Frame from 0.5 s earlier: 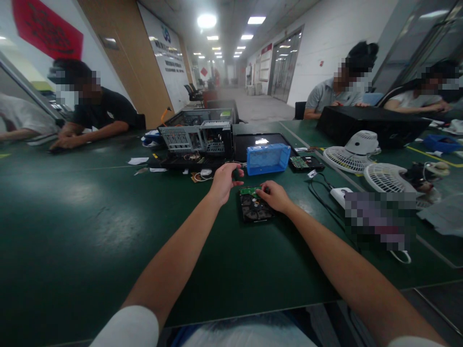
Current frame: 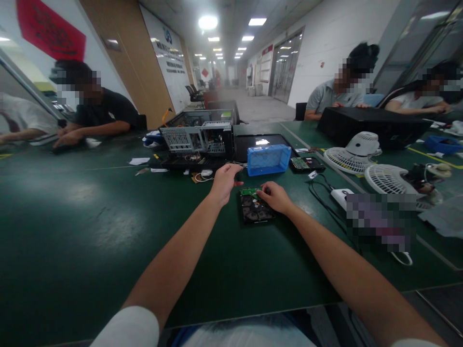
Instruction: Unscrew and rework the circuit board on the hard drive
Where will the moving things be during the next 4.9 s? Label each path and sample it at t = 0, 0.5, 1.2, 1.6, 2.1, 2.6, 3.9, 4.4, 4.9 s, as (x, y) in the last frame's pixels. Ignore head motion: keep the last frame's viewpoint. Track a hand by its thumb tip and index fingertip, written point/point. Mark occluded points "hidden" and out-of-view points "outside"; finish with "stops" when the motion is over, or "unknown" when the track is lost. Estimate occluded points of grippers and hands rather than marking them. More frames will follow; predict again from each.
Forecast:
black hard drive: (255, 207) (255, 207) (256, 208) (256, 208) (257, 207) (255, 200) (111, 204) (112, 194) (114, 184)
green circuit board: (250, 193) (249, 193) (253, 193) (253, 193) (254, 191) (251, 186) (114, 190) (111, 179) (108, 167)
green-handled screwdriver: (241, 176) (241, 177) (241, 172) (259, 181) (271, 182) stops
left hand: (242, 166)/(242, 169) (243, 165)/(244, 169) (239, 159)/(243, 164) (255, 168)/(260, 170) (243, 192)/(241, 197) (240, 188)/(241, 185) (97, 189)/(120, 193) unknown
right hand: (258, 191)/(263, 193) (258, 190)/(263, 193) (264, 181)/(267, 185) (257, 186)/(257, 180) (266, 189)/(270, 191) (264, 183)/(266, 184) (266, 183)/(269, 182) (268, 182)/(270, 181) (266, 187)/(268, 183)

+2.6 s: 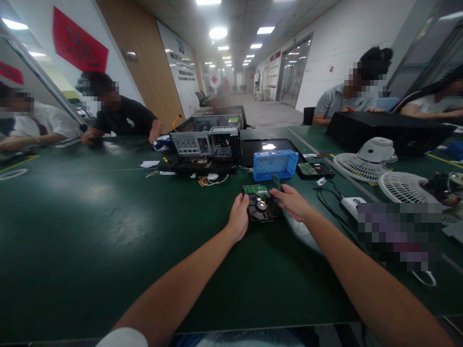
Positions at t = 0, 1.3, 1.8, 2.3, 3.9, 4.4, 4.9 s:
black hard drive: (261, 205) (123, 204) (124, 195) (126, 185) (251, 223) stops
green circuit board: (257, 191) (126, 191) (124, 181) (122, 169) (130, 190) stops
left hand: (246, 193)/(247, 190) (111, 190)/(132, 194) unknown

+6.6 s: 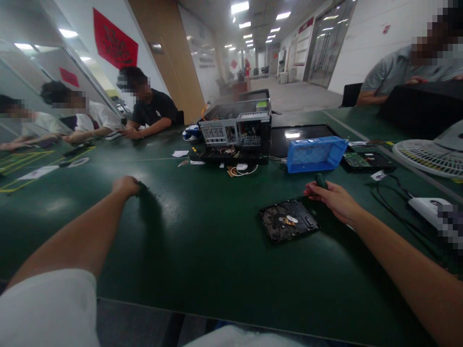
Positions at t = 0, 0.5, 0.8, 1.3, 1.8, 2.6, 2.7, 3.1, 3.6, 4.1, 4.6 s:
green circuit board: (142, 187) (150, 188) (155, 192) (172, 176) (186, 177) (230, 183) (235, 183) (257, 183) (299, 182) (306, 191) (304, 199)
left hand: (142, 186)/(139, 188) (149, 190)/(148, 190) (156, 187)/(151, 189) (169, 181)/(171, 176) (185, 181)/(189, 177) (229, 189)/(232, 186) (234, 189)/(237, 187) (240, 184)/(242, 184) (297, 183)/(297, 171) (309, 239)/(296, 185) (288, 232)/(297, 182)
right hand: (309, 186)/(309, 186) (309, 186)/(309, 186) (309, 186)/(309, 186) (309, 186)/(309, 186) (309, 186)/(310, 186) (309, 186)/(310, 187) (310, 186)/(309, 187) (312, 186)/(312, 186) (310, 188)/(306, 184) (317, 185)/(318, 184) (315, 193)/(311, 182)

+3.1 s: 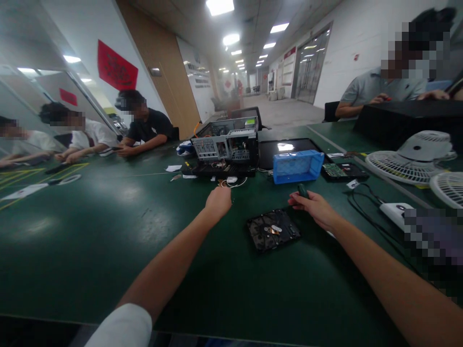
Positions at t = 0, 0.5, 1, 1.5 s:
green circuit board: (243, 195) (279, 193) (286, 200) (285, 208)
left hand: (228, 196)/(230, 196) (277, 194)/(277, 183) (288, 245)/(278, 195) (272, 241)/(279, 193)

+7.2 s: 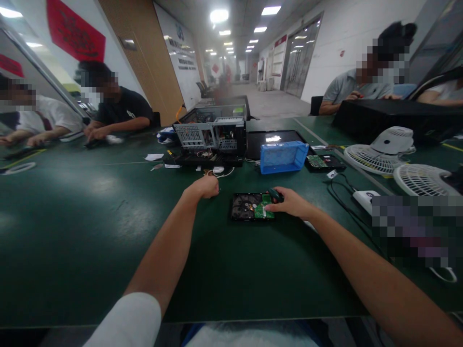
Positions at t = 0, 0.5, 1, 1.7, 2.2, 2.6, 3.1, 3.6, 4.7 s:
black hard drive: (252, 206) (253, 206) (250, 218) stops
green circuit board: (263, 206) (263, 206) (261, 215) stops
left hand: (215, 193)/(215, 195) (237, 190)/(236, 191) (261, 194)/(259, 195) (262, 198)/(261, 200) (261, 197)/(261, 199) (261, 199)/(260, 199) (262, 200)/(261, 200) stops
right hand: (266, 207)/(268, 197) (264, 204)/(270, 197) (263, 210)/(267, 203) (269, 194)/(269, 195) (268, 197)/(269, 195) (264, 199)/(268, 199) stops

